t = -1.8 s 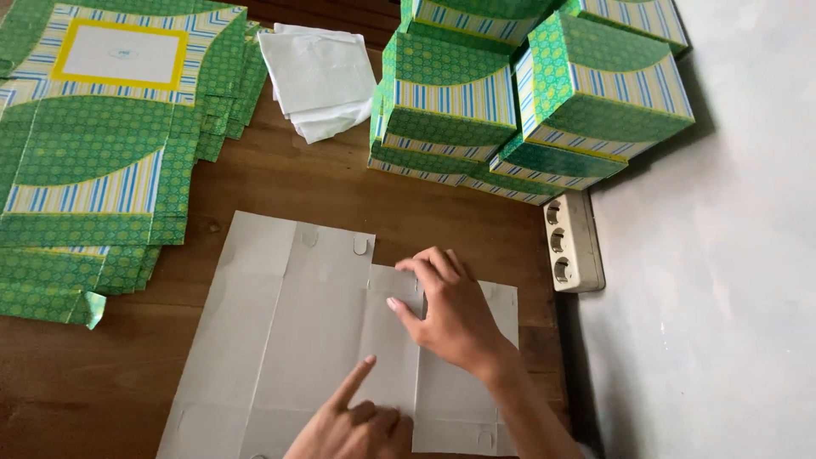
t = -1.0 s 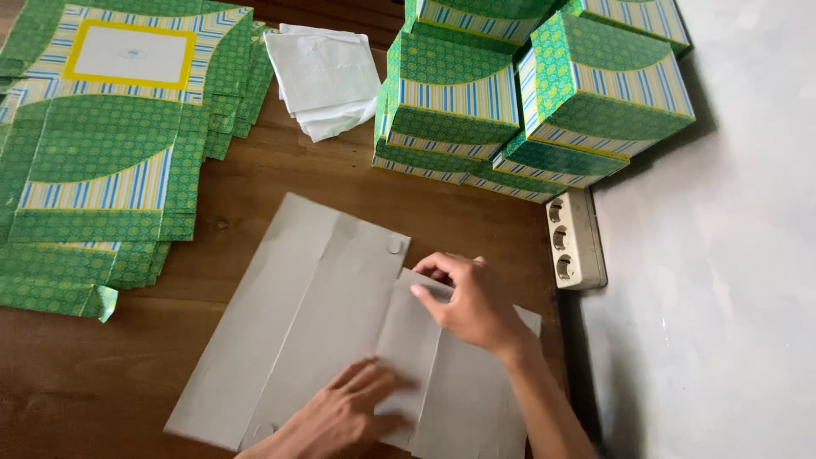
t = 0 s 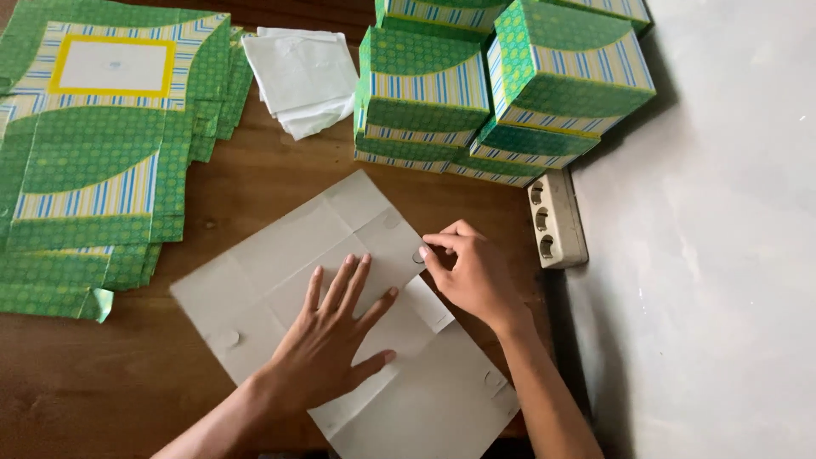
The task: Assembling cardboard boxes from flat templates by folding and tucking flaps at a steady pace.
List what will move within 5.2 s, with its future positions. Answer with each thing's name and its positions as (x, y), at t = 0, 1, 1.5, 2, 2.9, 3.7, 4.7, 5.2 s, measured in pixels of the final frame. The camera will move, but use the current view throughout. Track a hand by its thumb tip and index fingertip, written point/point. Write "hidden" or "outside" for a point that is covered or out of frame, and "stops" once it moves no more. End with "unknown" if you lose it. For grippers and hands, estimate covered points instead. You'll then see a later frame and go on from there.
green patterned cardboard box template with gray inside: (357, 329) (337, 313) (351, 316) (356, 318) (329, 323) (334, 334) (341, 334) (343, 335)
left hand: (395, 356)/(395, 291) (381, 328)/(387, 230) (397, 316)/(382, 227) (403, 310)/(377, 225) (385, 342)/(390, 240) (376, 319)/(382, 264) (381, 306)/(378, 263) (382, 308)/(379, 263)
right hand: (422, 251)/(424, 241) (456, 247)/(449, 244) (447, 267)/(445, 249) (429, 257)/(440, 239) (426, 230)/(404, 236) (390, 262)/(388, 245) (395, 264)/(386, 229) (388, 324)/(384, 222)

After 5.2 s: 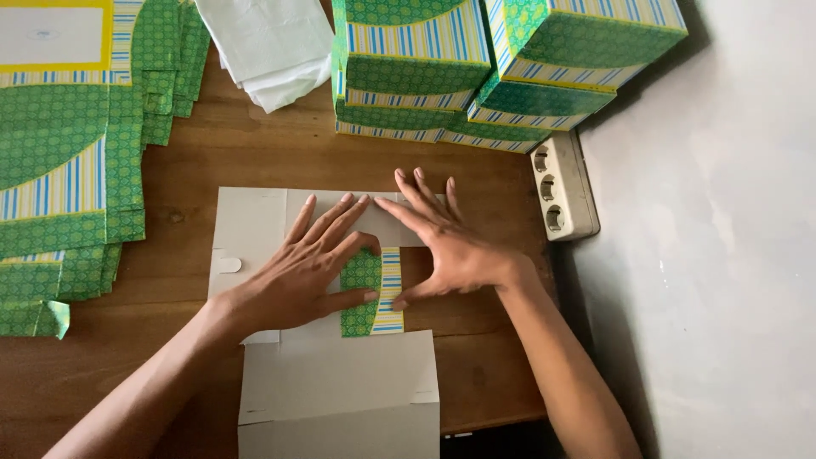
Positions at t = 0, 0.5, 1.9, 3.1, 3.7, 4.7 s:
green patterned cardboard box template with gray inside: (340, 331) (341, 331) (341, 331) (341, 330) (340, 335) (326, 346)
left hand: (381, 299)/(375, 249) (382, 335)/(377, 247) (381, 337)/(373, 255) (382, 336)/(373, 253) (363, 315)/(359, 242) (259, 392)/(245, 304)
right hand: (389, 317)/(377, 202) (389, 317)/(379, 199) (389, 323)/(377, 200) (384, 343)/(374, 197) (391, 311)/(376, 206) (387, 316)/(305, 269)

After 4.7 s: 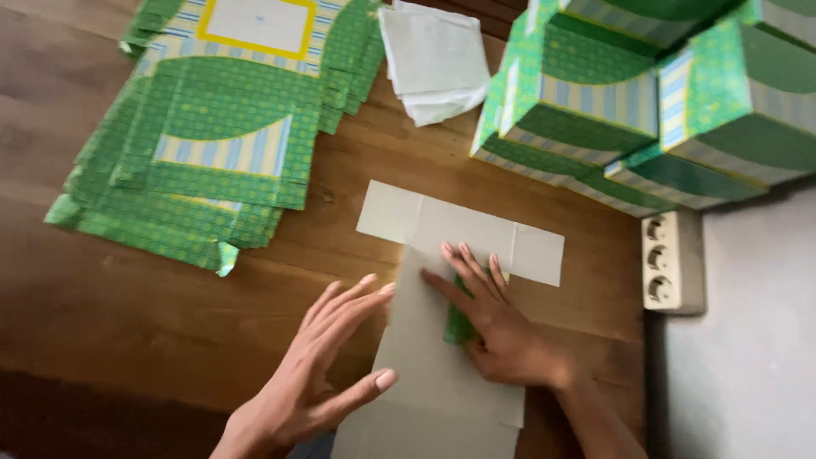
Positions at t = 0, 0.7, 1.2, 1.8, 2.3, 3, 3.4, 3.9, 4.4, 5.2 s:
green patterned cardboard box template with gray inside: (440, 351) (469, 304) (475, 317) stops
left hand: (393, 376)/(393, 295) (444, 235)/(451, 216) (446, 238)/(450, 201) (434, 318)/(461, 205) (438, 255)/(446, 202) (440, 262)/(451, 201) (439, 324)/(456, 207) (445, 277)/(453, 204) (442, 245)/(450, 197) (443, 270)/(452, 196)
right hand: (483, 337)/(425, 275) (463, 302)/(474, 230) (459, 319)/(460, 243) (454, 320)/(457, 245) (457, 319)/(457, 245) (462, 297)/(457, 247) stops

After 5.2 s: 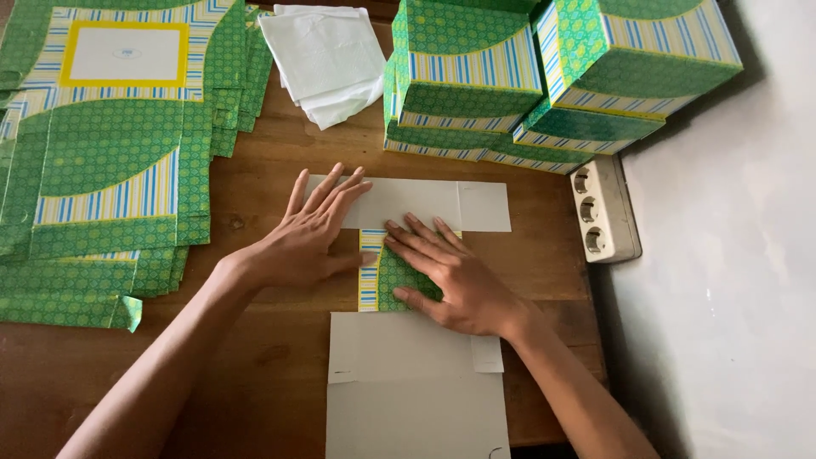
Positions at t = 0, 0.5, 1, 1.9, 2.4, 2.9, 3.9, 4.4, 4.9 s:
green patterned cardboard box template with gray inside: (411, 312) (411, 315) (408, 324) (453, 321) (409, 294) (399, 328) (385, 317) stops
left hand: (373, 267)/(369, 191) (372, 315)/(382, 205) (366, 269)/(372, 232) (219, 129)/(343, 144) (312, 195)/(331, 196) (418, 297)/(419, 235) (418, 350)/(418, 255) (420, 315)/(432, 249) (419, 316)/(430, 259)
right hand: (393, 293)/(382, 241) (409, 269)/(396, 230) (386, 281)/(408, 257) (550, 244)/(525, 228) (520, 240)/(529, 222) (491, 256)/(503, 229) (453, 236)/(442, 230) (451, 306)/(479, 250) (450, 305)/(481, 249)

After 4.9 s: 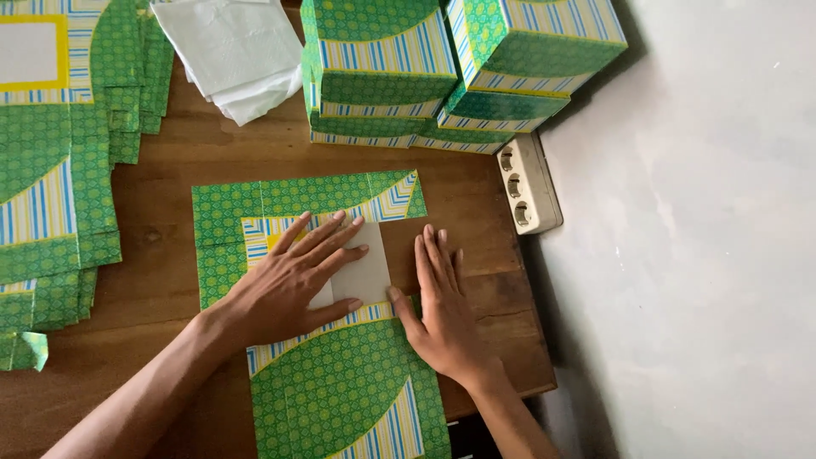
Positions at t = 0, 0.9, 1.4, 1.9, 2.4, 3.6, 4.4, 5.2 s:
left hand: (362, 307)/(367, 250) (361, 307)/(368, 250) (361, 307)/(365, 249) (362, 304)/(366, 249) (362, 305)/(365, 249) (357, 307)/(352, 246) (262, 355)/(205, 295) (230, 336)/(193, 288)
right hand: (391, 292)/(416, 235) (380, 244)/(409, 190) (394, 314)/(419, 251) (380, 267)/(410, 208) (373, 217)/(404, 165) (377, 243)/(381, 187) (339, 266)/(320, 211) (340, 267)/(321, 212)

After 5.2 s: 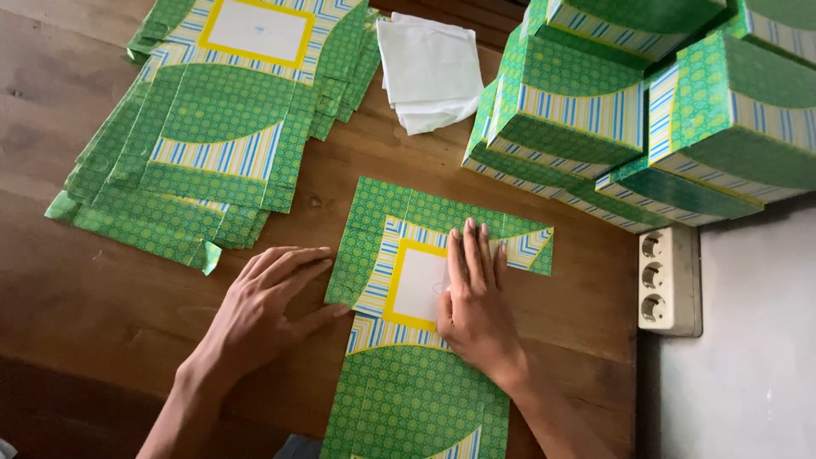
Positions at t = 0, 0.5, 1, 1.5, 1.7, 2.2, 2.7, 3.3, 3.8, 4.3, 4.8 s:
left hand: (345, 312)/(333, 259) (396, 336)/(402, 283) (404, 255)/(410, 250) (400, 274)/(392, 238) (398, 291)/(397, 232) (388, 320)/(404, 233) (397, 249)/(399, 222) (392, 313)/(407, 233) (395, 298)/(409, 229) (400, 247)/(404, 226) (397, 303)/(410, 231)
right hand: (450, 288)/(453, 232) (443, 284)/(453, 234) (453, 281)/(447, 222) (429, 290)/(429, 240) stops

